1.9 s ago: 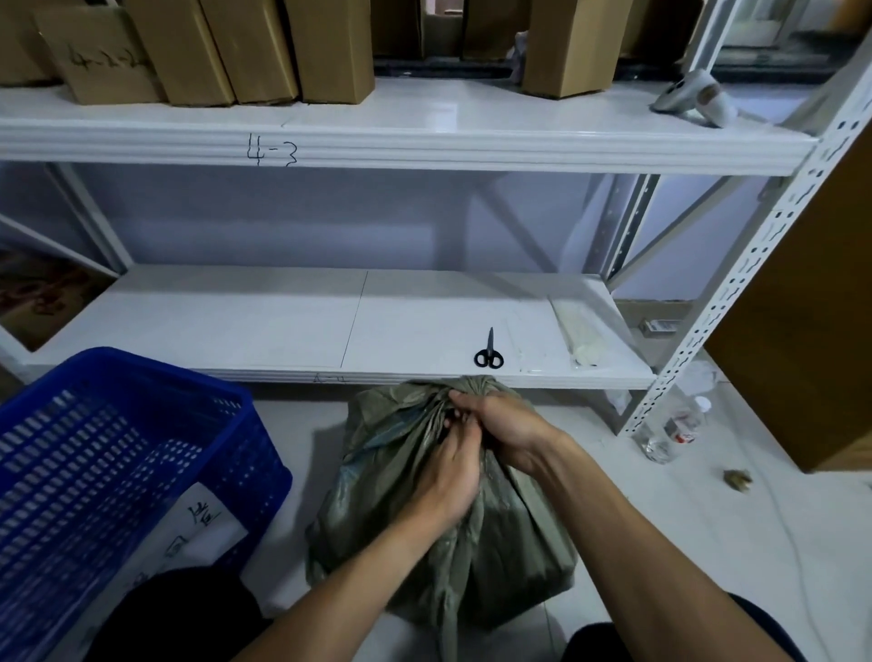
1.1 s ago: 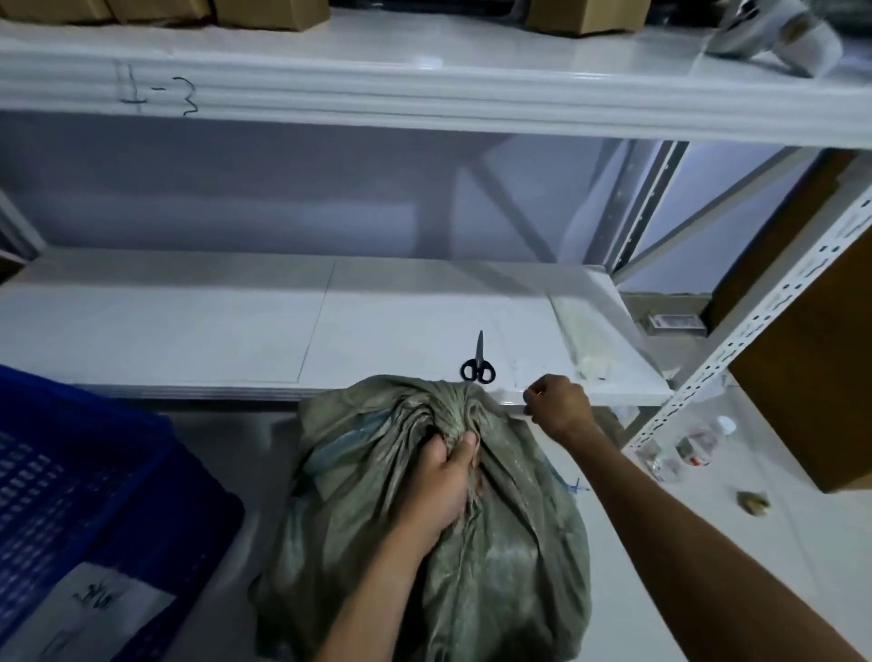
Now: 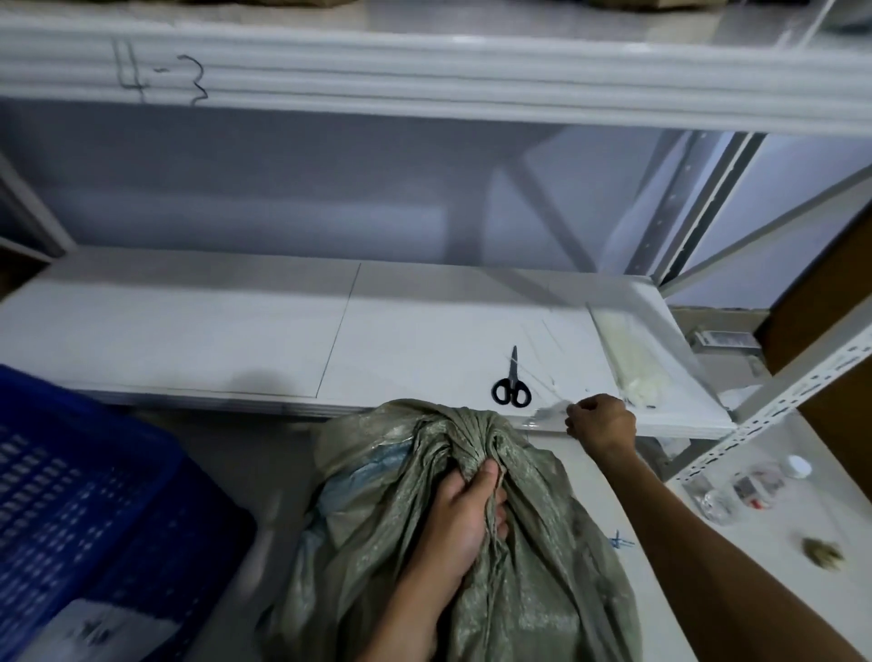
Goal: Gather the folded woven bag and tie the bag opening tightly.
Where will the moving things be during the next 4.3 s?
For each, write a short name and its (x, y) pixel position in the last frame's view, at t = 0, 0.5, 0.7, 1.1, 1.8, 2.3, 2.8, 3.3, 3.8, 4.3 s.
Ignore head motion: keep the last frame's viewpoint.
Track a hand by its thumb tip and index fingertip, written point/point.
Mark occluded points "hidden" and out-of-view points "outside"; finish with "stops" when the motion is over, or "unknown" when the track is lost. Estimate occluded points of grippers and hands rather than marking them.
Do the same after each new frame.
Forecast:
green woven bag: (456, 546) outside outside outside outside outside outside outside outside outside
white zip tie: (548, 386) (546, 445) (482, 563) outside outside outside outside outside outside outside
left hand: (497, 462)/(499, 483) (524, 541)/(522, 584) (540, 623)/outside outside outside (465, 660)/outside outside outside outside outside
right hand: (574, 412)/(568, 423) (611, 478)/(607, 495) (581, 613)/(577, 641) outside outside outside outside outside outside outside

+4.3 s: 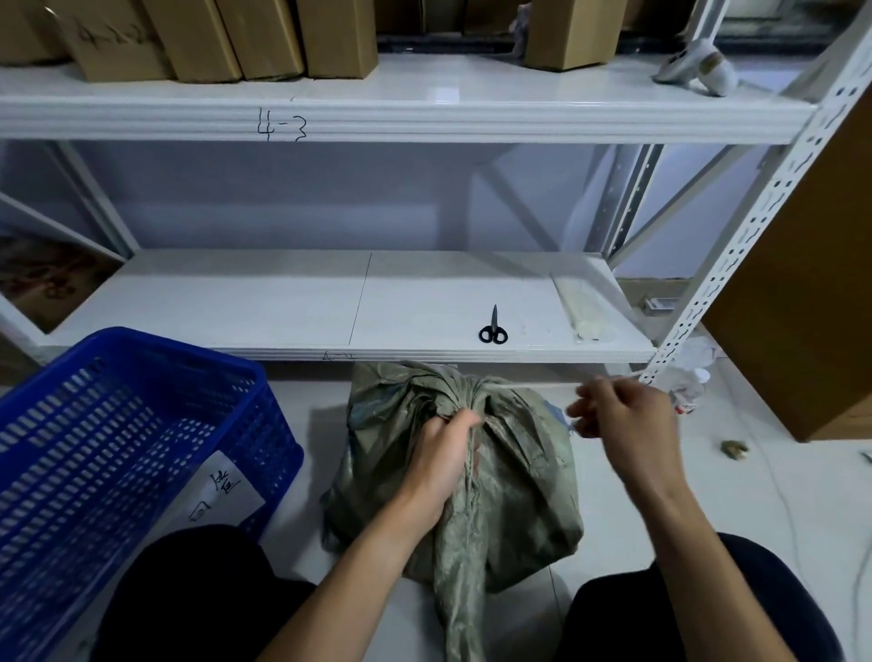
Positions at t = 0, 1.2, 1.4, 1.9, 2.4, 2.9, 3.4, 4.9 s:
white zip tie: (572, 385) (495, 395) (499, 383) (488, 387) (468, 387) (461, 390) (443, 395) (411, 451)
left hand: (482, 405)/(482, 436) (488, 457)/(497, 453) (453, 428)/(490, 439) (432, 416)/(438, 436) (462, 390)/(463, 404) (453, 387)/(465, 395) (443, 388)/(457, 390) (421, 450)/(426, 450)
right hand: (599, 384)/(579, 398) (447, 421)/(481, 443) (461, 403)/(478, 426) (456, 406)/(476, 439) (461, 408)/(456, 425) (465, 391)/(469, 412) (469, 396)/(476, 399) (466, 398)/(451, 421)

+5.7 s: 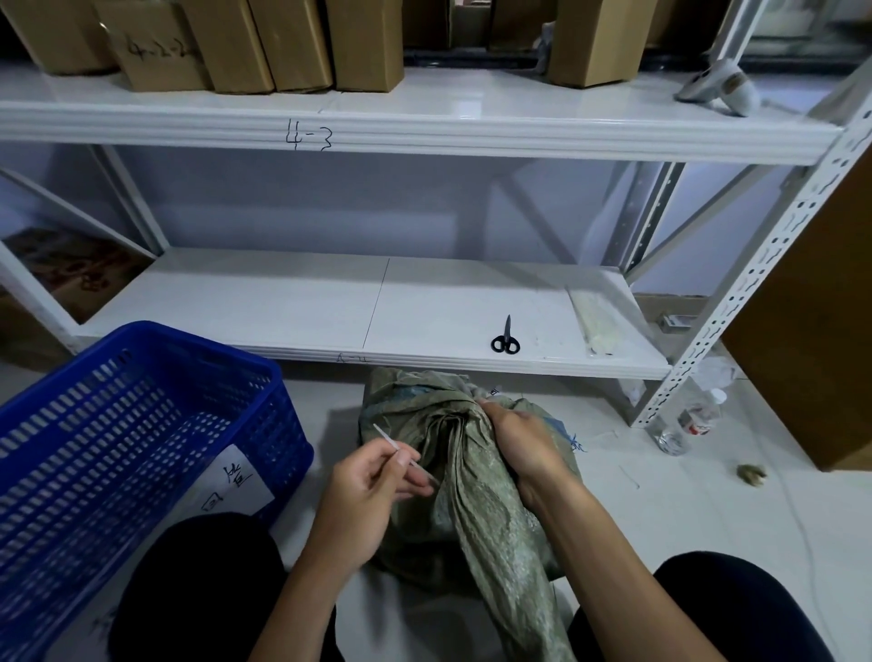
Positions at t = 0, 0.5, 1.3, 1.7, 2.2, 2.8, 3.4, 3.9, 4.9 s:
white zip tie: (409, 460) (413, 440) (419, 410) (428, 386) (420, 398) (439, 401) (460, 402) (457, 406) (468, 408)
left hand: (403, 455)/(415, 462) (422, 444)/(437, 442) (456, 401)/(452, 406) (467, 402)/(462, 397) (470, 413)/(461, 417) (453, 430)/(445, 443) (440, 431)/(458, 445) (443, 420)/(446, 428) (456, 410)/(461, 412)
right hand: (473, 402)/(461, 421) (476, 399)/(472, 426) (454, 437)/(457, 420) (482, 428)/(480, 426) (476, 429)/(457, 433) (454, 403)/(461, 416) (466, 413)/(476, 433) (465, 414)/(469, 429) (480, 410)/(468, 408)

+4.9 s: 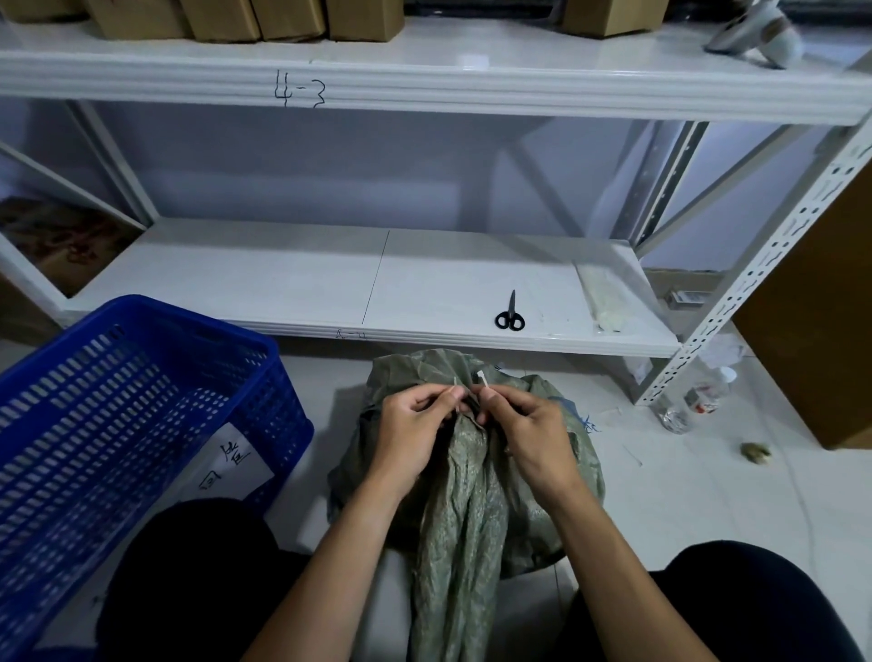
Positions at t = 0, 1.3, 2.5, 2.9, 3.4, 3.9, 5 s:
white zip tie: (473, 389) (529, 369) (480, 376) (481, 381) (484, 383) (475, 384) (473, 388)
left hand: (460, 391)/(465, 392) (434, 402)/(438, 394) (467, 374)/(476, 376) (464, 385)/(469, 381) (466, 385)/(470, 382) (468, 385)/(473, 381) (474, 392)/(475, 381)
right hand: (486, 391)/(474, 389) (536, 364)/(516, 360) (499, 372)/(499, 379) (495, 378)/(490, 368) (499, 375)/(499, 377) (485, 384)/(483, 379) (478, 392)/(478, 394)

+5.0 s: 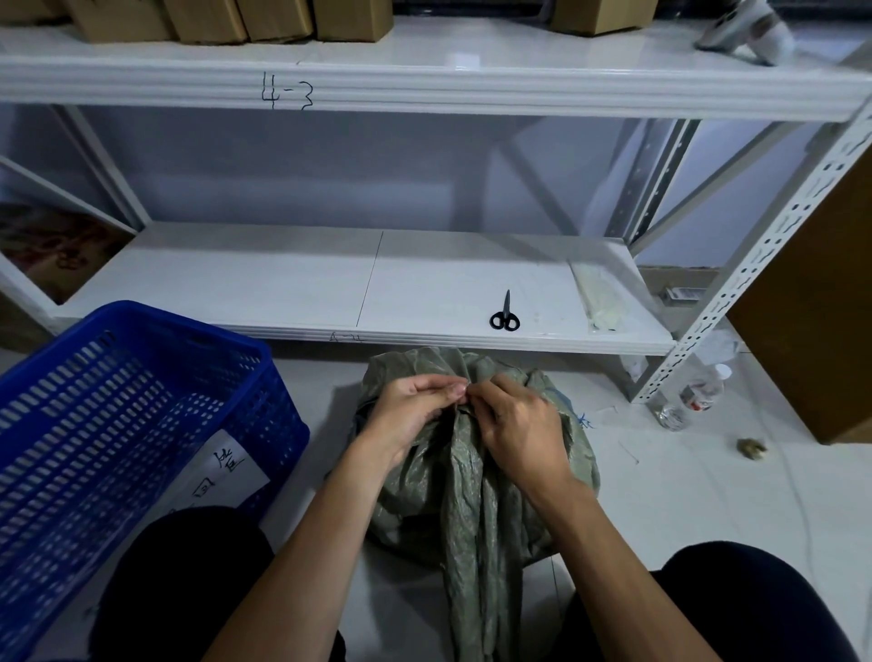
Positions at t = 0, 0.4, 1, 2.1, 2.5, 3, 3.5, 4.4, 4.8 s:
green woven bag: (471, 467) (470, 465) (468, 467) (468, 463) (473, 466) (461, 463) stops
white zip tie: (466, 392) (459, 395) (462, 381) (464, 379) (458, 381) (445, 392) (439, 398) (423, 411) (444, 392)
left hand: (467, 396)/(468, 385) (461, 391)/(463, 388) (471, 364)/(473, 362) (462, 390)/(462, 392) (459, 393)/(459, 399) (449, 402)/(447, 407) (455, 414)/(459, 417) (445, 455)/(447, 448) (442, 415)/(437, 409)
right hand: (472, 396)/(472, 397) (473, 401)/(467, 396) (474, 408)/(465, 401) (491, 418)/(495, 416) (489, 415)/(495, 420) (473, 413)/(468, 426) (457, 428)/(454, 431) (453, 429)/(451, 435) (430, 386)/(457, 414)

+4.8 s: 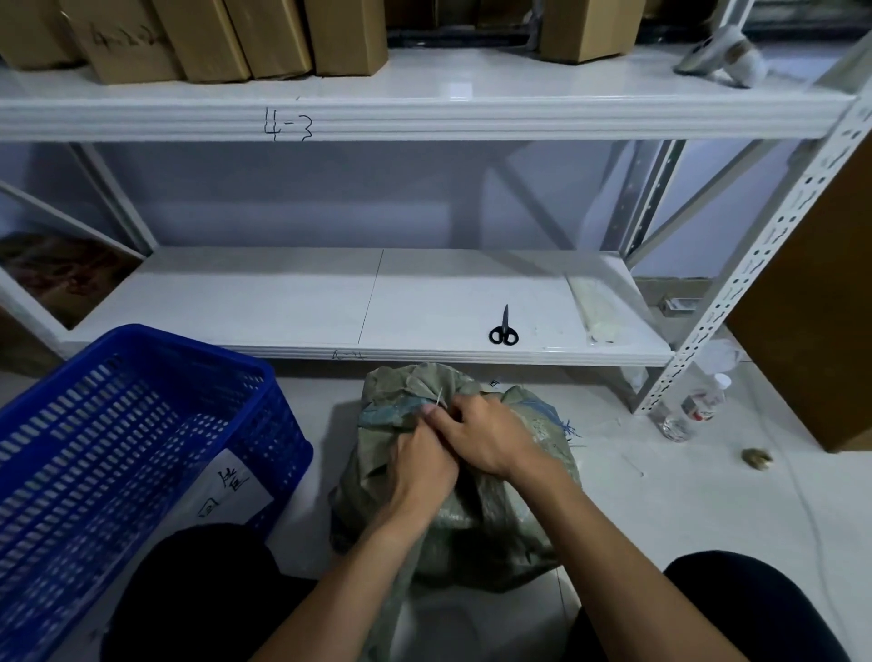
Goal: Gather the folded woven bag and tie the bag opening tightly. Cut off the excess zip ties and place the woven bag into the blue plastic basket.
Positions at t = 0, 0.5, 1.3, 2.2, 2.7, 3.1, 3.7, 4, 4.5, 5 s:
green woven bag: (456, 478) (456, 486) (464, 483) (469, 478) (476, 479) stops
white zip tie: (441, 408) (454, 404) (473, 399) (454, 367) (449, 353) (453, 350) (458, 343) (464, 357) (448, 375) (447, 367)
black-handled scissors: (504, 329) (504, 329) (504, 329) (504, 329) (504, 329) (502, 324) (504, 332) (521, 330) (531, 436) (520, 403)
left hand: (441, 431)/(436, 425) (448, 432)/(442, 454) (469, 413)/(470, 414) (457, 382)/(453, 396) (451, 373)/(454, 375) (459, 370)/(460, 373) (466, 361)/(468, 362) (466, 361)/(466, 362) (453, 367)/(450, 378) (445, 357)/(445, 354)
right hand: (428, 402)/(455, 429) (467, 382)/(474, 401) (471, 359)/(479, 373) (466, 395)/(469, 388) (509, 330)/(516, 341) (502, 326)/(519, 333) (515, 336)/(522, 335) (525, 341)/(547, 344) (534, 455)/(544, 459) (517, 426)/(547, 419)

